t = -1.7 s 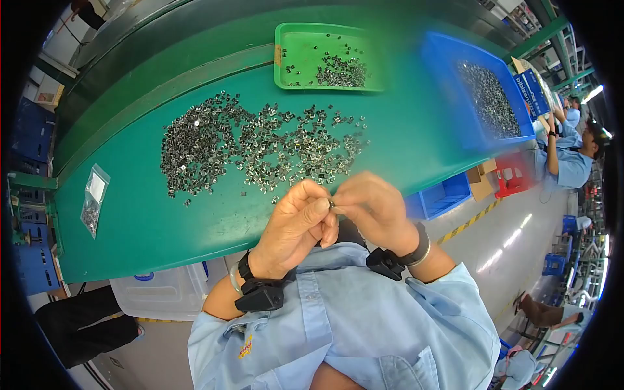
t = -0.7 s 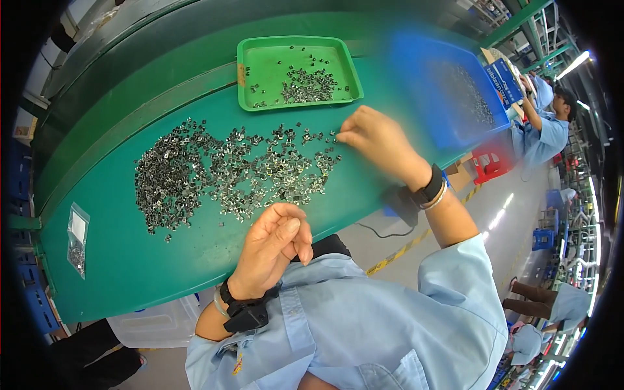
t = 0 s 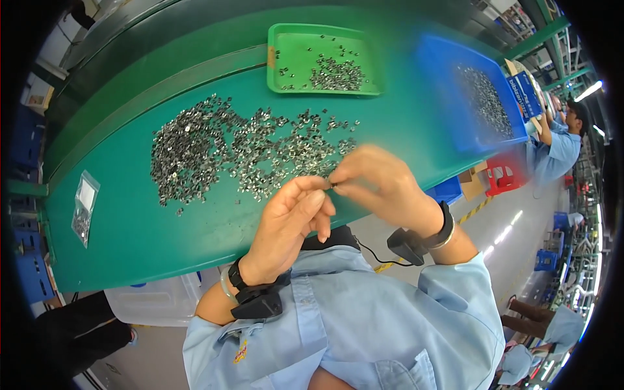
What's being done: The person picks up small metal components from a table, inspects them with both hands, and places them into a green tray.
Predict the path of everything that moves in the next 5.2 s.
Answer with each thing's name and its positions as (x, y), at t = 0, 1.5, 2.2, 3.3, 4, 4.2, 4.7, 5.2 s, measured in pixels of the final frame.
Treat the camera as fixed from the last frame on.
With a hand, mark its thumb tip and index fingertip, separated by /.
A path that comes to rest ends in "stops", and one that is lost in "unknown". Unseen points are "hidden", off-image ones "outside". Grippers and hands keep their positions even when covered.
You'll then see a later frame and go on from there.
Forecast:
small metal component: (330, 182) (320, 203) (327, 215) (331, 215) (332, 206) (352, 119) hidden hidden
left hand: (315, 191)/(328, 187) (312, 205)/(317, 205) (313, 207)/(321, 210) (319, 210)/(326, 212) (320, 200)/(330, 203) (314, 195)/(327, 194) (317, 207)/(328, 204) (318, 204)/(326, 201)
right hand: (341, 189)/(337, 178) (326, 213)/(327, 202) (331, 217)/(334, 210) (335, 217)/(337, 211) (339, 207)/(340, 199) (355, 122)/(354, 117) (363, 119)/(366, 114) (365, 131)/(366, 123)

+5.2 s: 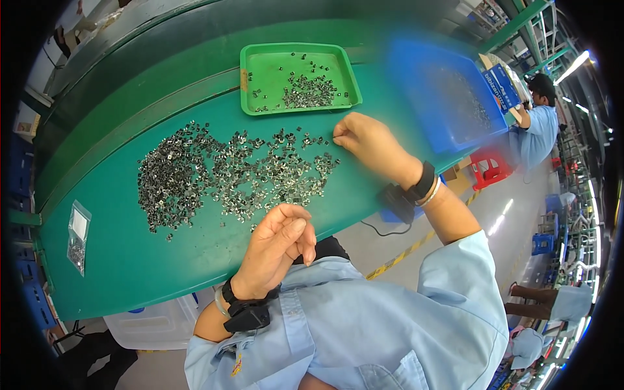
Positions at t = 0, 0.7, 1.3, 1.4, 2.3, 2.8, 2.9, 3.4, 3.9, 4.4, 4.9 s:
small metal component: (333, 137) (317, 172) (298, 213) (299, 214) (306, 224) (308, 230) (308, 229) (319, 199) (344, 95) hidden hidden
small metal component: hidden hidden hidden hidden hidden hidden hidden hidden hidden (338, 161) (321, 194)
left hand: (299, 220)/(307, 216) (294, 209)/(304, 210) (288, 213)/(300, 213) (288, 213)/(300, 213) (290, 219)/(300, 224) (296, 226)/(300, 229) (297, 224)/(299, 227) (287, 213)/(305, 219) (286, 217)/(300, 218) (291, 216)/(303, 217) (312, 193)/(316, 191)
right hand: (341, 143)/(341, 135) (317, 216)/(288, 198) (308, 218)/(308, 209) (308, 218)/(307, 210) (311, 228)/(312, 219) (312, 231)/(314, 225) (312, 230)/(313, 225) (325, 199)/(327, 193) (352, 102)/(350, 98) (347, 167)/(348, 159) (337, 195)/(336, 187)

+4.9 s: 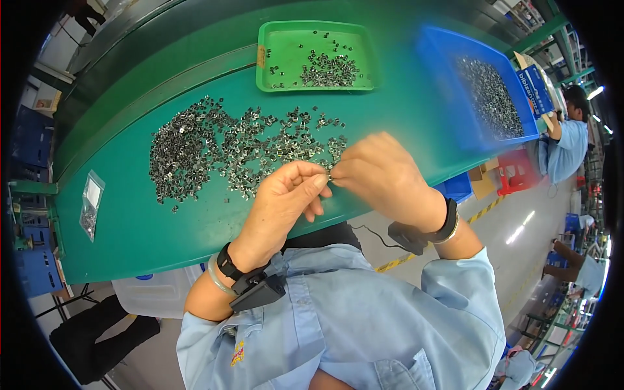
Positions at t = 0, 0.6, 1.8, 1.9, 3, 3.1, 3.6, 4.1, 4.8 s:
small metal component: (330, 177) (330, 170) (327, 160) (327, 160) (341, 151) (339, 152) (329, 175) (310, 200) (310, 213)
left hand: (319, 176)/(326, 174) (320, 172)/(325, 171) (325, 171)/(322, 164) (325, 171)/(321, 163) (316, 160)/(314, 150) (314, 155)/(313, 144) (316, 172)/(325, 178) (299, 198)/(311, 200) (297, 214)/(307, 216)
right hand: (347, 181)/(345, 172) (349, 177)/(346, 171) (337, 168)/(338, 157) (337, 168)/(338, 157) (347, 161)/(346, 151) (347, 160)/(346, 150) (337, 181)/(339, 170) (319, 205)/(321, 196) (316, 221)/(318, 213)

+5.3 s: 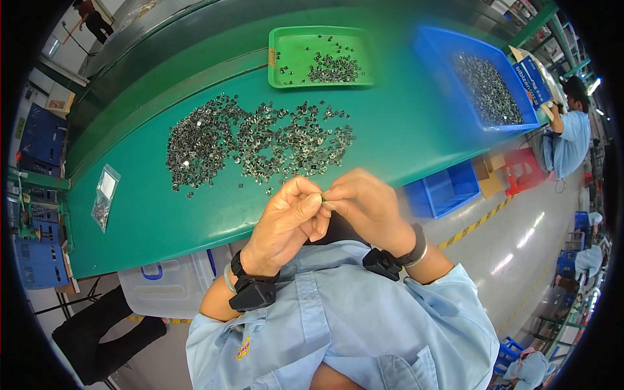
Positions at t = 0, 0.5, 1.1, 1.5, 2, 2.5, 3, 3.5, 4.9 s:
small metal component: (323, 198) (332, 195) (325, 203) (327, 197) (345, 136) hidden hidden hidden hidden
small metal component: hidden hidden hidden hidden hidden (348, 112) (347, 141) (320, 183) (318, 193)
left hand: (312, 194)/(318, 199) (318, 191)/(324, 199) (312, 195)/(318, 200) (310, 190)/(318, 200) (307, 179)/(319, 180) (303, 185)/(314, 181) (307, 177)/(322, 175) (306, 183)/(320, 180) (309, 190)/(317, 191)
right hand: (328, 204)/(332, 194) (335, 203)/(339, 193) (329, 206)/(331, 200) (330, 204)/(334, 196) (349, 134)/(350, 129) (357, 109)/(356, 100) (353, 149)/(354, 138) (326, 189)/(327, 177) (325, 201)/(325, 189)

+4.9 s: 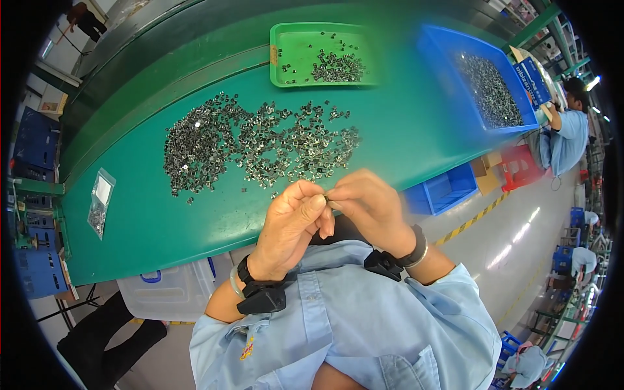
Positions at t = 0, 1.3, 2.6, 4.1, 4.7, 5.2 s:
small metal component: hidden hidden (347, 114) (325, 194) (330, 194) (328, 198)
left hand: (317, 196)/(324, 196) (318, 191)/(324, 195) (314, 185)/(323, 181) (315, 193)/(321, 196) (314, 189)/(324, 192) (317, 194)/(320, 200)
right hand: (333, 205)/(333, 194) (335, 199)/(339, 193) (359, 116)/(354, 108) (330, 201)/(330, 190) (333, 201)/(337, 190) (331, 204)/(333, 196)

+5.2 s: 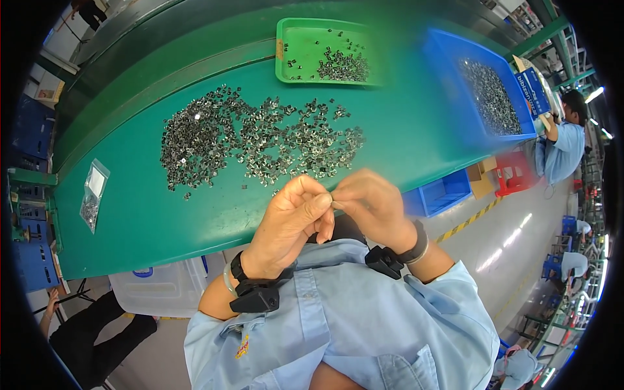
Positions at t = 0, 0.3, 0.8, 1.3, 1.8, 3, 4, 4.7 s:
small metal component: hidden hidden hidden hidden hidden (365, 142) (328, 182) (329, 187)
left hand: (321, 194)/(324, 200) (319, 189)/(325, 196) (322, 192)/(328, 199) (322, 194)/(327, 199) (325, 191)/(328, 194) (313, 188)/(324, 184) stops
right hand: (334, 204)/(337, 197) (335, 202)/(340, 193) (337, 204)/(340, 195) (336, 205)/(339, 196) (338, 199)/(341, 190) (374, 148)/(374, 138) (333, 192)/(338, 181) (334, 194)/(337, 186)

